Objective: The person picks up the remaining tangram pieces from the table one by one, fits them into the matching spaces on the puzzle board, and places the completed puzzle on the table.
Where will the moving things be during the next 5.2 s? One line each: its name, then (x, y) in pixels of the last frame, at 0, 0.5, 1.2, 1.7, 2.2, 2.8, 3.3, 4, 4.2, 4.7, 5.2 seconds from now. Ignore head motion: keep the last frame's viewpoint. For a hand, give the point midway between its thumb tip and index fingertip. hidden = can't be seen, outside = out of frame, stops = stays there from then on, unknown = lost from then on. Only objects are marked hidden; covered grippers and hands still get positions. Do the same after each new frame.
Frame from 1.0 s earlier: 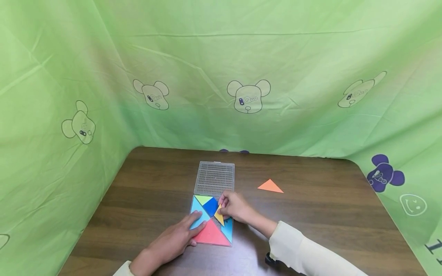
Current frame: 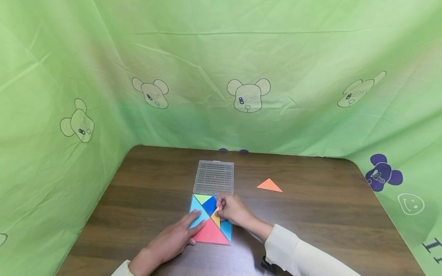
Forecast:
orange tangram triangle: (269, 186) (269, 186) (269, 186) (269, 186) (268, 185) (267, 185) (268, 186) (259, 185) (256, 184) (247, 186) (238, 189)
right hand: (221, 214) (222, 213) (223, 213) (226, 206) (262, 183) (273, 186) (274, 186) (261, 182) (259, 181) (251, 184) (241, 187)

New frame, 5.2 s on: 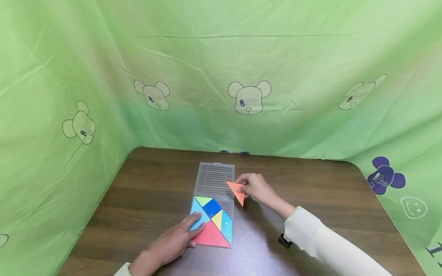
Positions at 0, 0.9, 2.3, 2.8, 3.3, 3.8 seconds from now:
orange tangram triangle: (238, 191) (227, 203) stops
right hand: (241, 189) (229, 202) stops

